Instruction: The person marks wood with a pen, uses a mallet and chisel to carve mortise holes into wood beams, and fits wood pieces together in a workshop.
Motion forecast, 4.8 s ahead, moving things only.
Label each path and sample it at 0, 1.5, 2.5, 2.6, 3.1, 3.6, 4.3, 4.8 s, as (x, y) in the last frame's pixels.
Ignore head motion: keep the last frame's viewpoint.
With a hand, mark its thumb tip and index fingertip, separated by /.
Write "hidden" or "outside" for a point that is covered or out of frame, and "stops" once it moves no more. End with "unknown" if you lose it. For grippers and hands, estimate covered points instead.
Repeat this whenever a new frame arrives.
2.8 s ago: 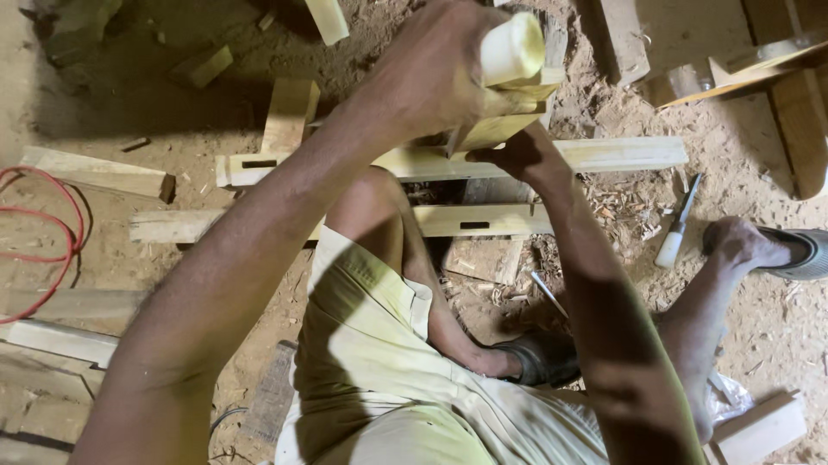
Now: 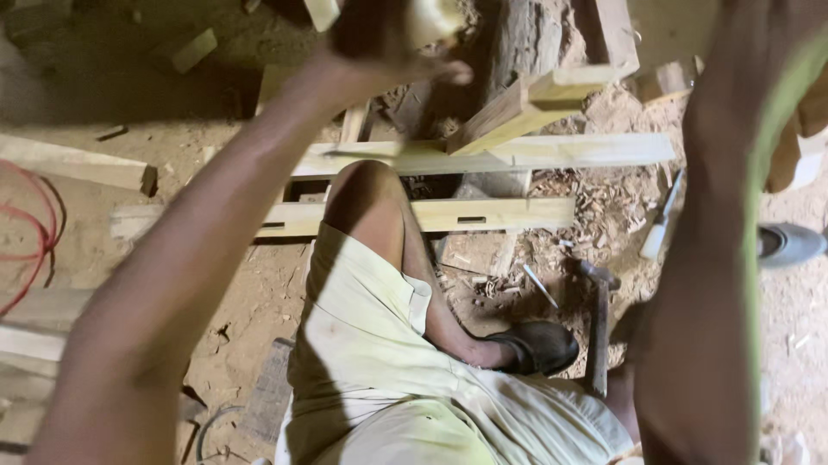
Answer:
wide chisel with white handle: (422, 58) (587, 227) stops
ball-peen hammer with dark handle: (598, 316) (598, 316) (593, 320) (596, 318) (586, 300) (583, 314) (446, 252) (434, 234)
long mortised beam with joined tenon rail: (459, 155) (552, 146) (475, 156) (474, 150) (459, 143) (556, 132) (630, 174) (618, 161)
left hand: (466, 81)/outside (554, 109)/(529, 63) (456, 108)/(439, 71) (459, 90)/(443, 58) (458, 85)/(422, 49) (534, 100)/(529, 66) (572, 79)/(574, 79) (577, 87)/(576, 84)
right hand: outside (613, 266)/(626, 265) (579, 297)/(592, 294) (579, 288)/(587, 282) (601, 184)/(604, 171) (573, 310)/(573, 317) (443, 257)/(433, 241) (429, 230)/(428, 225)

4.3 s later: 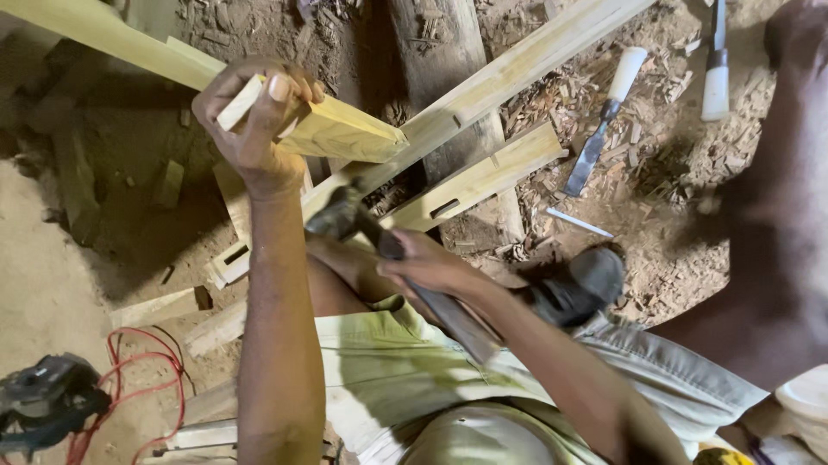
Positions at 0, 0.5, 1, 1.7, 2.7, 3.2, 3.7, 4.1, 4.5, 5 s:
ball-peen hammer with dark handle: (392, 258) (384, 242) (419, 263) (539, 318) (551, 322) stops
long mortised beam with joined tenon rail: (427, 127) (396, 130) (403, 131) (424, 144) (409, 140) (407, 131) (414, 125) (401, 132) (413, 118) (406, 118)
left hand: (272, 91)/(286, 81) (285, 92)/(293, 83) (271, 79)/(278, 70) (378, 154)/(355, 141) (380, 116)/(359, 104) (372, 99)/(347, 96) (377, 97)/(344, 95) (373, 100)/(353, 82) stops
right hand: (378, 271)/(377, 253) (370, 243)/(379, 234) (405, 280)/(407, 262) (525, 324)/(529, 327) (526, 91)/(514, 33) unknown

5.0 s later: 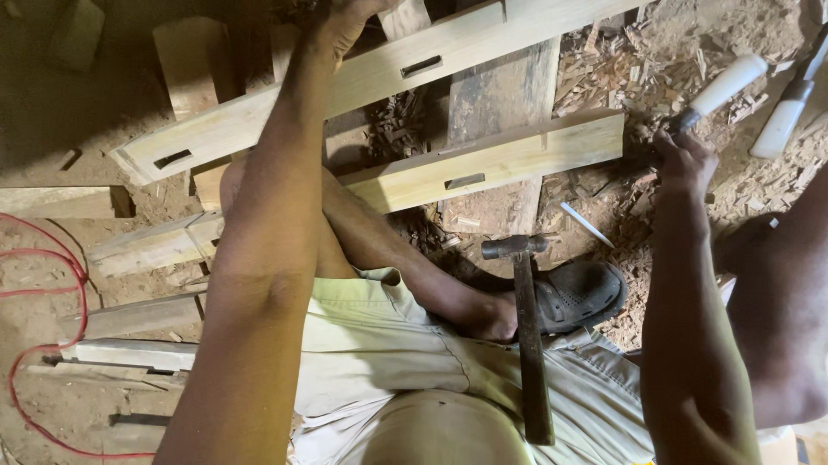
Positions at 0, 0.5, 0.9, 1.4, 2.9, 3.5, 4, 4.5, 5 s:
wide chisel with white handle: (683, 123) (751, 173) (746, 218) (460, 179) (438, 229) (429, 170) (407, 168) (397, 155) (381, 158)
long mortised beam with joined tenon rail: (437, 52) (438, 54) (438, 61) (429, 62) (437, 56) (433, 51) (434, 51) (430, 49) (420, 51)
right hand: (658, 134)/(659, 130) (723, 169)/(724, 169) (761, 204)/(770, 205) (448, 167)/(464, 154) (470, 284)/(458, 256) (462, 216)/(459, 182) (440, 202)/(440, 175) (427, 169)/(428, 156) (419, 164)/(416, 156)

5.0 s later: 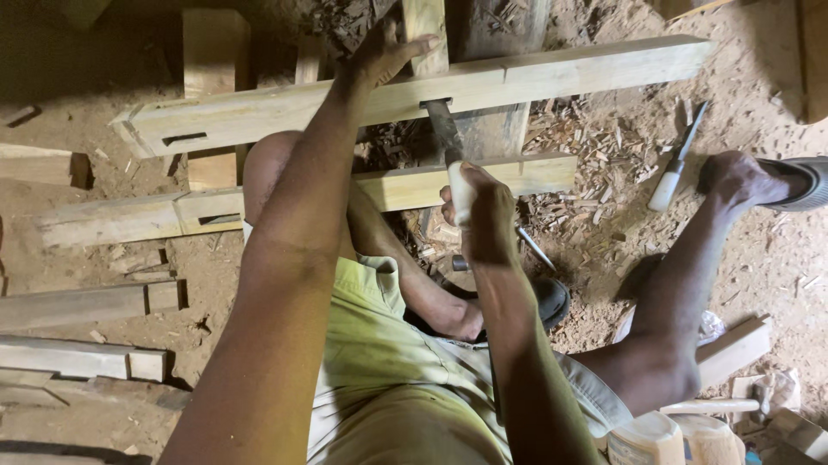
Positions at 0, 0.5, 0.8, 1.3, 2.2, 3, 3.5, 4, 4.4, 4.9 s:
wide chisel with white handle: (454, 155) (454, 153) (457, 138) (449, 121) (435, 122) (446, 112) (431, 106) (440, 79) (437, 63) (451, 60)
left hand: (435, 46)/outside (439, 48)/outside (443, 44)/outside (441, 40)/outside (442, 34)/outside (442, 34)/outside (435, 44)/(408, 6) (429, 45)/(433, 37) (432, 41)/(420, 36) (424, 82)/(419, 43)
right hand: (471, 168)/(453, 165) (490, 153)/(496, 136) (504, 122)/(503, 112) (492, 99)/(480, 136) (464, 118)/(464, 158) (472, 86)/(474, 128) (451, 62)/(461, 104) (459, 12)/(468, 28) outside outside

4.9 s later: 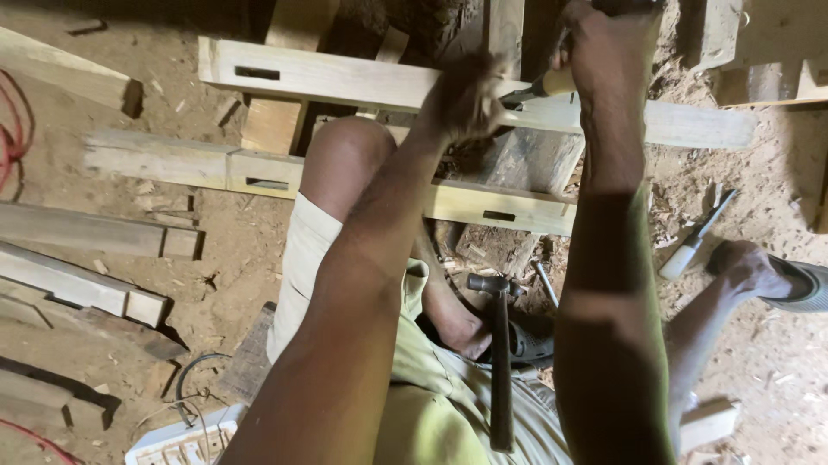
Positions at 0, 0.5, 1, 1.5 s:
ball-peen hammer with dark handle: (499, 346) (499, 346) (499, 346) (516, 369)
left hand: (492, 97)/(500, 59) (502, 101)/(511, 78) (507, 110)/(515, 81) (504, 110)/(508, 65)
right hand: (573, 14)/(573, 19) (567, 19)/(568, 25) (717, 222)/(687, 222) (598, 387)/(570, 378)

